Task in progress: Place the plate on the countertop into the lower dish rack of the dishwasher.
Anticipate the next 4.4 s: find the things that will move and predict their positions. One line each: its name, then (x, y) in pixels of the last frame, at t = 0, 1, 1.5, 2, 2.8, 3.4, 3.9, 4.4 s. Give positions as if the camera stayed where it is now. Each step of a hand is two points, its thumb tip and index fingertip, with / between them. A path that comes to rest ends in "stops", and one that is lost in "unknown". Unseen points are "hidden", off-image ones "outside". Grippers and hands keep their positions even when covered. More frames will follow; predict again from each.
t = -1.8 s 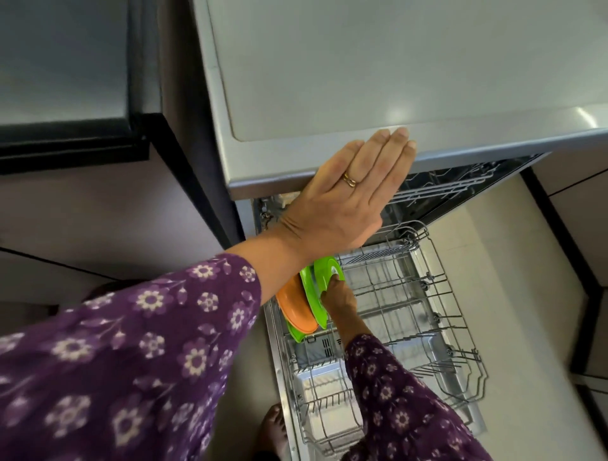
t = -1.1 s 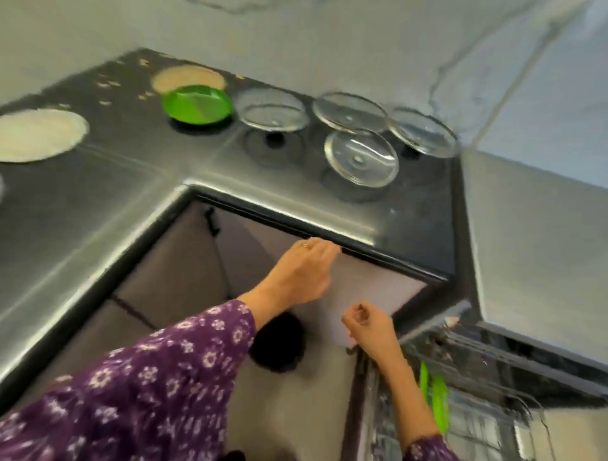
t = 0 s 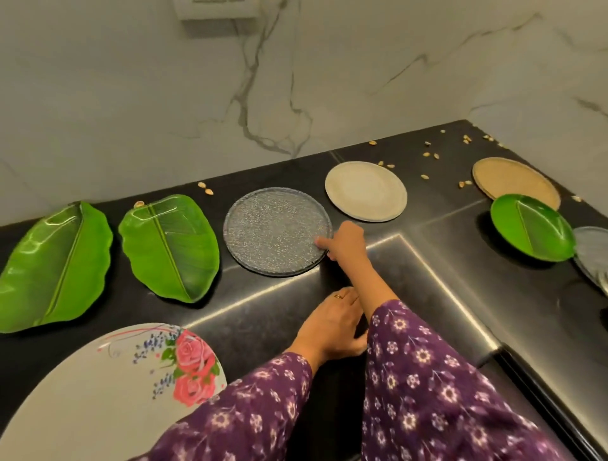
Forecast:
grey speckled plate: (277, 231) outside hidden outside outside outside outside outside
left hand: (377, 329)/(373, 294) outside/(554, 450) outside unknown
right hand: (314, 238)/(334, 241) outside unknown

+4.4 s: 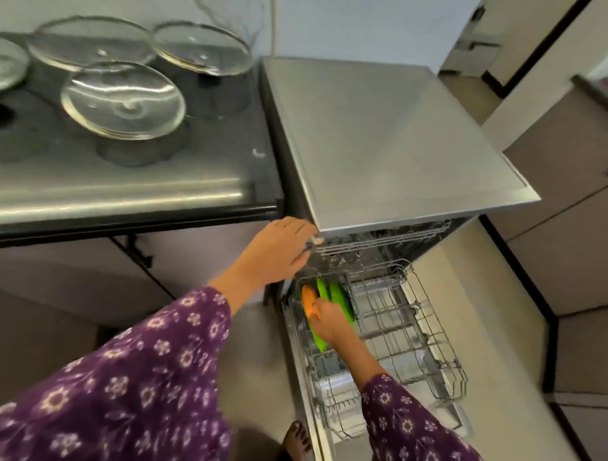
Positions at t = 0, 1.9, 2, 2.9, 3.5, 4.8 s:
green leaf-shaped plate: hidden hidden hidden (208, 262) (403, 320) (376, 286)

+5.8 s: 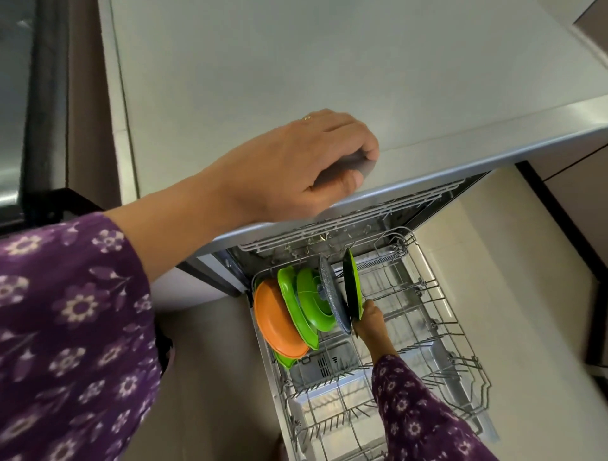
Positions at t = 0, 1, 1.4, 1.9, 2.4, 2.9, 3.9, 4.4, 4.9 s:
left hand: (362, 166)/(367, 157) (366, 178)/(372, 152) (365, 176)/(370, 152) (364, 178)/(368, 154) (364, 183)/(362, 159) (95, 326)/(95, 268) unknown
right hand: (357, 318)/(365, 309) (371, 313)/(367, 299) (371, 313)/(370, 308) unknown

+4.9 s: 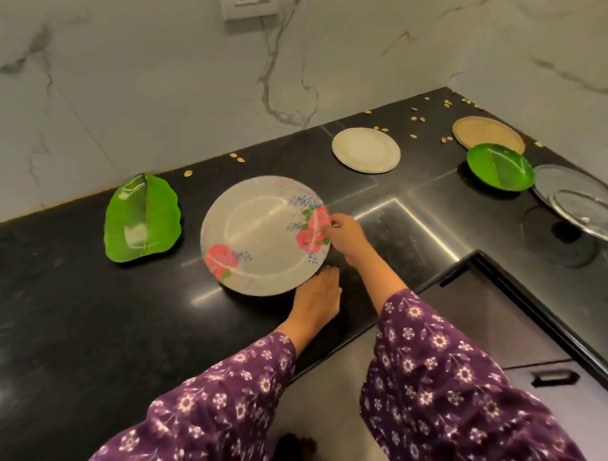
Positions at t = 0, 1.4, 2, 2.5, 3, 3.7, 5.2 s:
large white plate with pink roses: (266, 236) outside outside outside outside outside outside
left hand: (337, 295)/(329, 286) outside outside outside outside outside outside
right hand: (323, 228)/(322, 235) outside outside outside outside outside outside

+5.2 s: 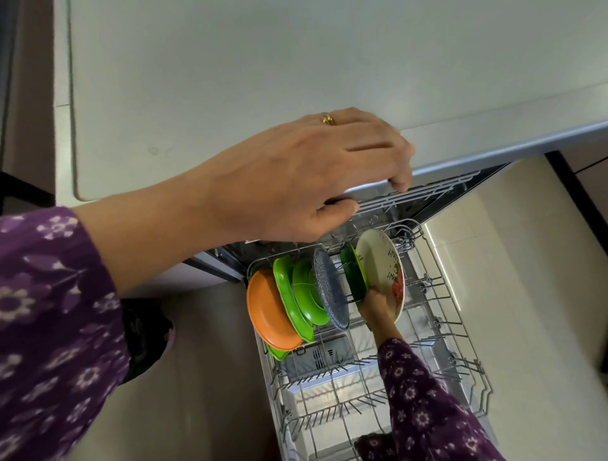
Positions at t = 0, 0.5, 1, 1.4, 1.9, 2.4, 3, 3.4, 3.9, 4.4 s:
left hand: (355, 187)/(396, 176) (355, 192)/(401, 181) outside unknown
right hand: (370, 300)/(371, 296) (335, 316)/(349, 303) (115, 373)/(132, 357) outside unknown

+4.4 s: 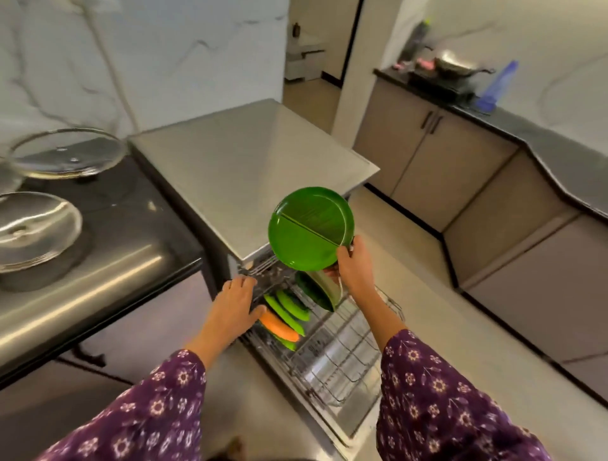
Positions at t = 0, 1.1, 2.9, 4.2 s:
round green leaf-pattern plate: (311, 228) (351, 259) (326, 268) hidden
left hand: (265, 305)/(254, 279) (339, 220)/(349, 205) (349, 201)/(352, 205) (179, 233)/(175, 215)
right hand: (342, 248)/(341, 247) (364, 270)/(366, 264) (335, 278)/(331, 270) (225, 229)/(231, 232)

